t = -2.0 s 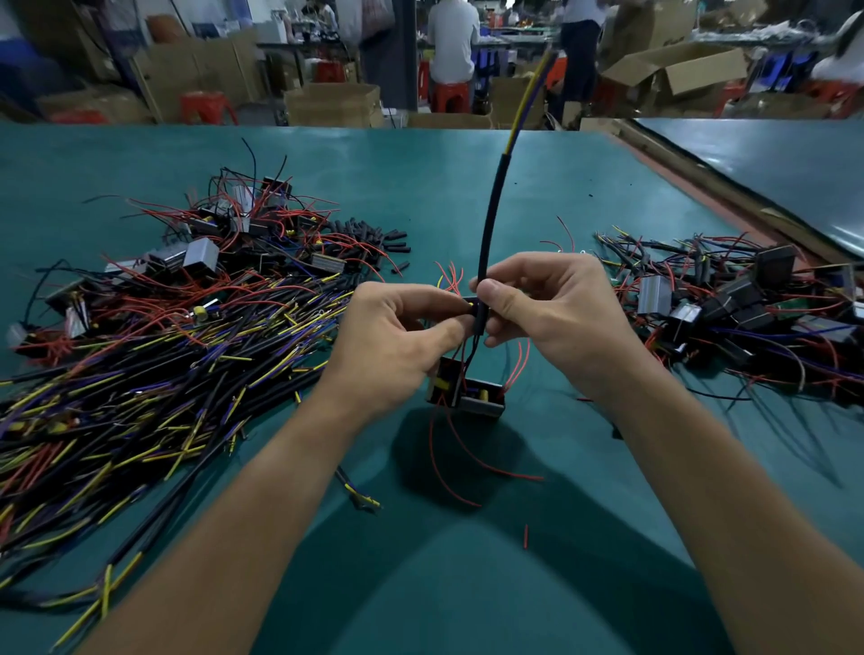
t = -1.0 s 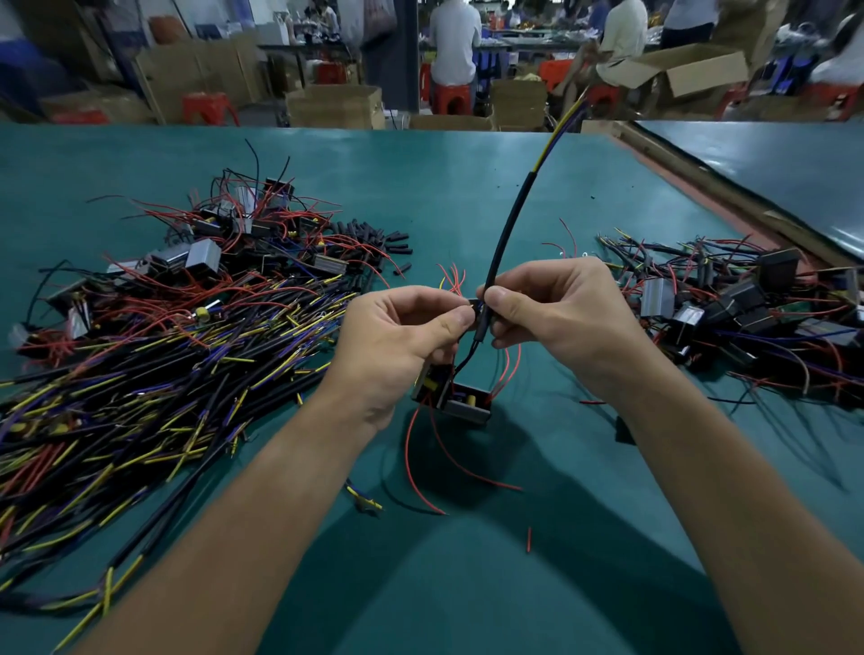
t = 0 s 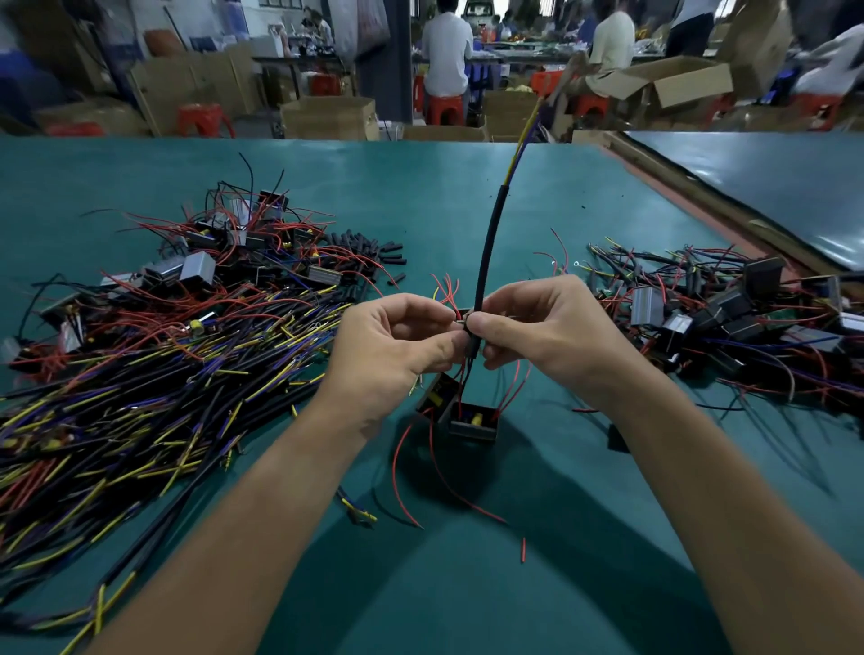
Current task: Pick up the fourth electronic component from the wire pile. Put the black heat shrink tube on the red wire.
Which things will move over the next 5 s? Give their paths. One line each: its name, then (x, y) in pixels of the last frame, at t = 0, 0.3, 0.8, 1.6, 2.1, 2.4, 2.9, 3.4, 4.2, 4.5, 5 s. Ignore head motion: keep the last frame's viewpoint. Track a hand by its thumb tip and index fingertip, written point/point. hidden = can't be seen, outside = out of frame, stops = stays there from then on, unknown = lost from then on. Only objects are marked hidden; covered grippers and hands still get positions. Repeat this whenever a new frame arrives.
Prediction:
black sleeved cable with two modules: (467, 374) (468, 370) (631, 331) (627, 373) hidden hidden hidden hidden hidden hidden hidden
pair of black modules with red wires: hidden hidden hidden hidden hidden hidden (333, 259) (322, 262) (305, 260) (347, 246) (363, 292)
left hand: (471, 341)/(454, 322) (460, 328)/(453, 326) (452, 324)/(431, 356) (418, 347)/(416, 333) (438, 363)/(436, 351) (417, 347)/(409, 334) (386, 355)/(395, 325) (396, 353)/(401, 325) (411, 345)/(408, 325) stops
right hand: (465, 321)/(470, 326) (470, 309)/(484, 328) (575, 244)/(611, 252) (569, 307)/(565, 291) (392, 300)/(372, 302) (403, 316)/(397, 322) (386, 274)/(366, 285) (328, 271)/(315, 255) (307, 263)/(314, 271) (321, 220)/(323, 228) (349, 270)/(344, 279)

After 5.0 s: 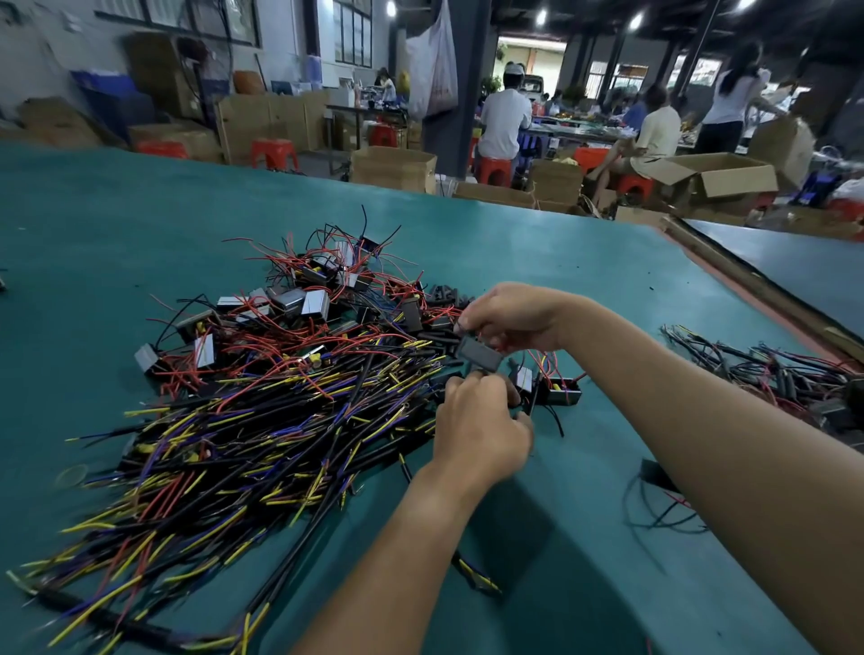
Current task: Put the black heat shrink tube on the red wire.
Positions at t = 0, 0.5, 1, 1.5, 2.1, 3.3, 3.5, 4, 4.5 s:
pair of black modules with red wires: (475, 351) (572, 300) (584, 535) (574, 526) (576, 548) (572, 505) stops
left hand: (520, 406)/(514, 393) (501, 392)/(514, 395) (548, 409)/(537, 422) (574, 406)/(576, 438) (592, 456)/(574, 452) (555, 413)/(557, 435) (560, 414)/(558, 428) (568, 423)/(567, 438) (570, 418)/(572, 440)
right hand: (461, 328)/(456, 335) (585, 277)/(571, 271) (573, 510)/(556, 522) (586, 471)/(577, 482) (561, 499)/(547, 479) (584, 420)/(574, 434) (575, 420)/(574, 434) (587, 423)/(592, 439) (600, 425)/(603, 449)

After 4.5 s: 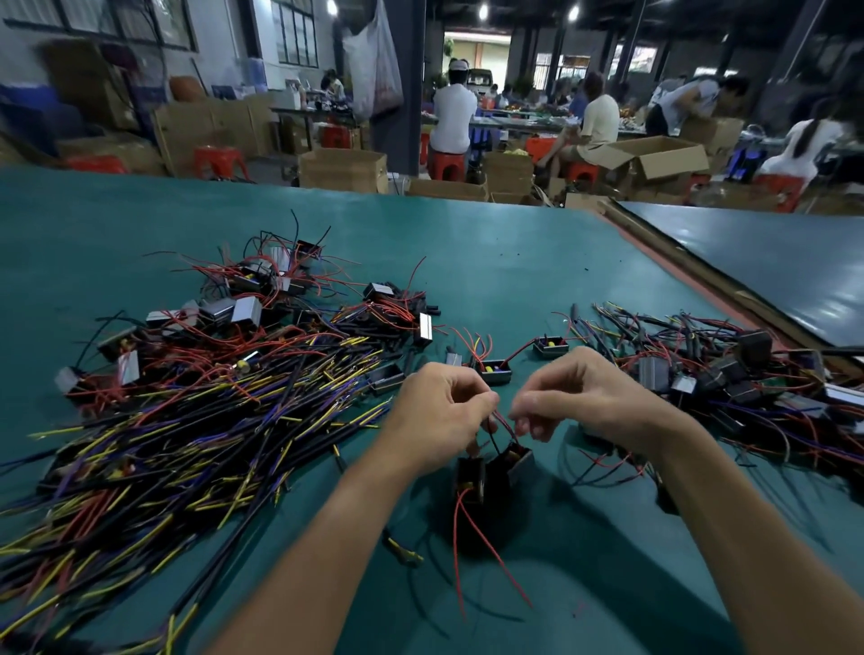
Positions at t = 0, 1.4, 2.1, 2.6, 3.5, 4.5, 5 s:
long black heat shrink tube: hidden hidden hidden (516, 366) (531, 349) (527, 360) (521, 359)
left hand: (490, 397)/(492, 417) (488, 401)/(483, 408) (492, 398)/(482, 408) (491, 403)/(490, 409) (507, 417)/(510, 393) (509, 413)/(507, 397) (495, 401)/(494, 387)
right hand: (511, 399)/(515, 421) (389, 339)/(379, 336) (403, 341)/(420, 340) (504, 381)/(528, 396) (527, 339)/(521, 353) (519, 353)/(514, 366) (512, 362)/(512, 367)

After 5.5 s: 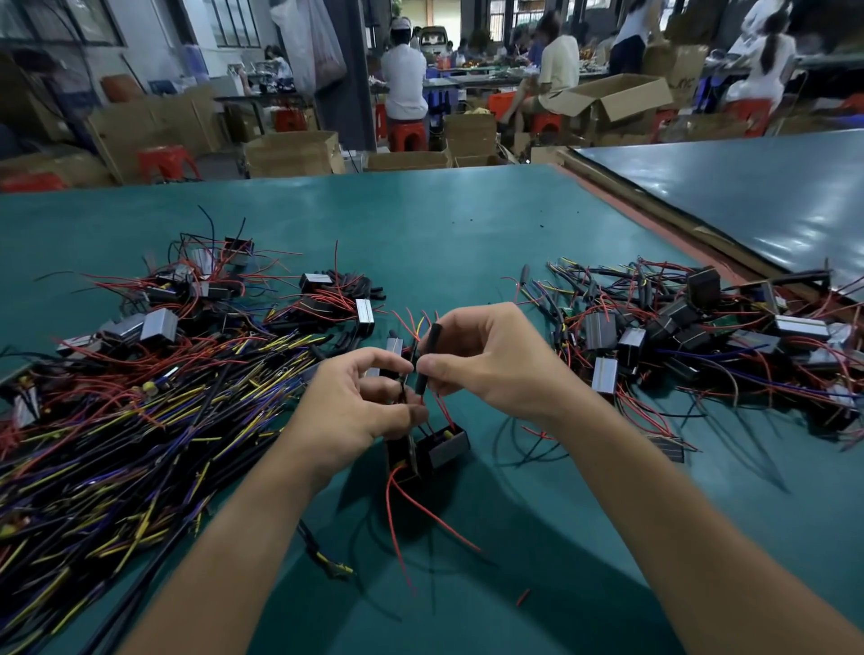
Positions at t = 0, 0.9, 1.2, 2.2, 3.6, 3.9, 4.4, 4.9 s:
pair of black modules with red wires: (429, 451) (430, 452) (427, 449) (434, 451) (446, 445) stops
long black heat shrink tube: (427, 358) (422, 373) (423, 370) (430, 381) (427, 381) (428, 386) stops
left hand: (425, 416)/(412, 375) (429, 423)/(418, 381) (427, 421)/(419, 386) (418, 435)/(409, 393) (410, 441)/(410, 403) (413, 432)/(412, 401) (429, 414)/(421, 403) (436, 421)/(423, 413)
right hand: (421, 362)/(426, 362) (418, 382)/(422, 375) (409, 384)/(415, 371) (431, 373)/(431, 372) (423, 372)/(432, 371) (424, 376)/(433, 375) (427, 354)/(431, 364) (428, 359)/(437, 367)

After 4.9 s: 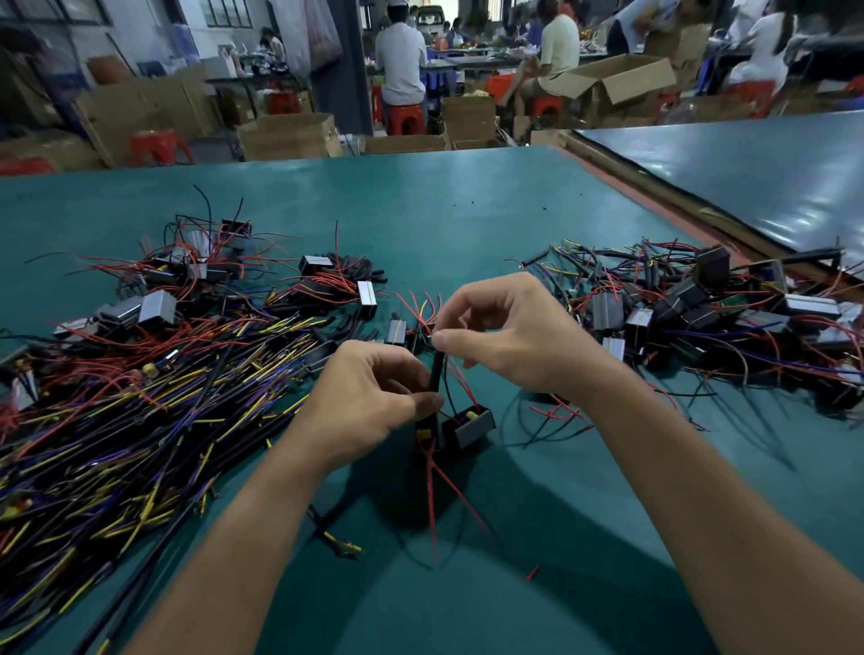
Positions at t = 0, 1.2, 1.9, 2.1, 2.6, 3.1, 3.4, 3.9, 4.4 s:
pair of black modules with red wires: (454, 428) (456, 437) (443, 428) (441, 427) (434, 424) (428, 422) (428, 422) (427, 418) (443, 428)
long black heat shrink tube: (437, 370) (447, 406) (430, 383) (429, 379) (428, 379) (422, 371) (423, 373) (416, 368) (437, 394)
left hand: (443, 402)/(430, 393) (457, 383)/(464, 375) (428, 356)/(446, 365) (428, 357)/(440, 351) (430, 358)/(433, 352) (419, 353)/(423, 349) (420, 352)/(423, 354) (416, 344)/(419, 350) (441, 385)/(437, 375)
right hand: (435, 339)/(444, 346) (553, 344)/(540, 327) (544, 355)/(531, 345) (568, 328)/(549, 318) (565, 343)/(559, 340) (573, 366)/(570, 359) (572, 376)/(578, 362) (573, 365)/(574, 357) (461, 325)/(463, 326)

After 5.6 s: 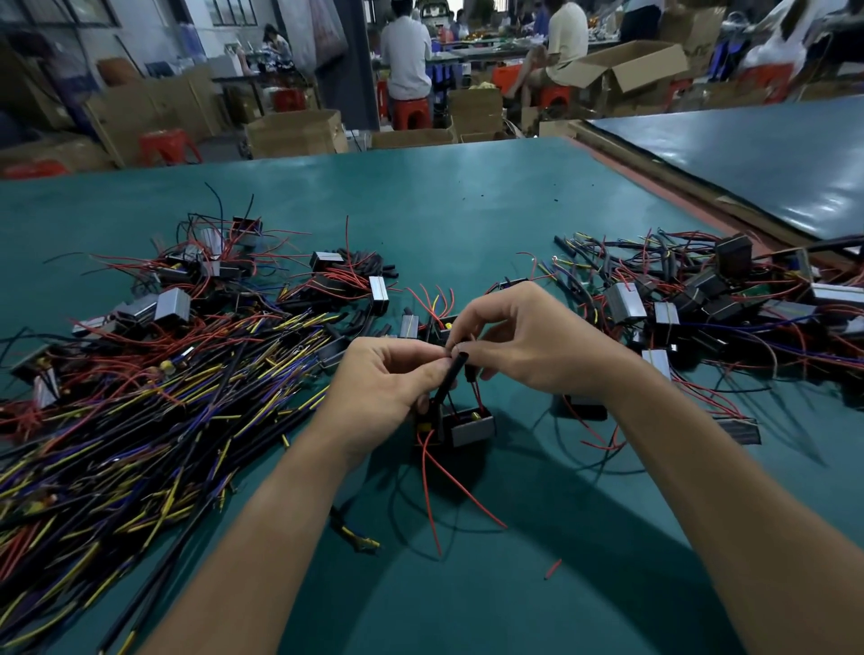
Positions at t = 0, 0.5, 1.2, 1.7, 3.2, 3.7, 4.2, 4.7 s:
long black heat shrink tube: (450, 378) (456, 396) (460, 398) (456, 392) (461, 389) stops
short black heat shrink tube: (470, 367) (476, 380) (488, 378) (472, 327) (458, 356) (449, 363) hidden hidden
left hand: (449, 363)/(461, 366) (462, 375)/(472, 375) (464, 378)/(471, 380) (457, 373)/(469, 369) (455, 391)/(447, 367) (451, 384)/(443, 369) (454, 394)/(446, 362) (459, 387)/(444, 370)
right hand: (453, 345)/(452, 350) (462, 361)/(465, 362) (476, 351)/(479, 361) (470, 310)/(476, 301) (455, 346)/(460, 324) (449, 355)/(453, 328) (441, 369)/(445, 340) (434, 378)/(439, 347)

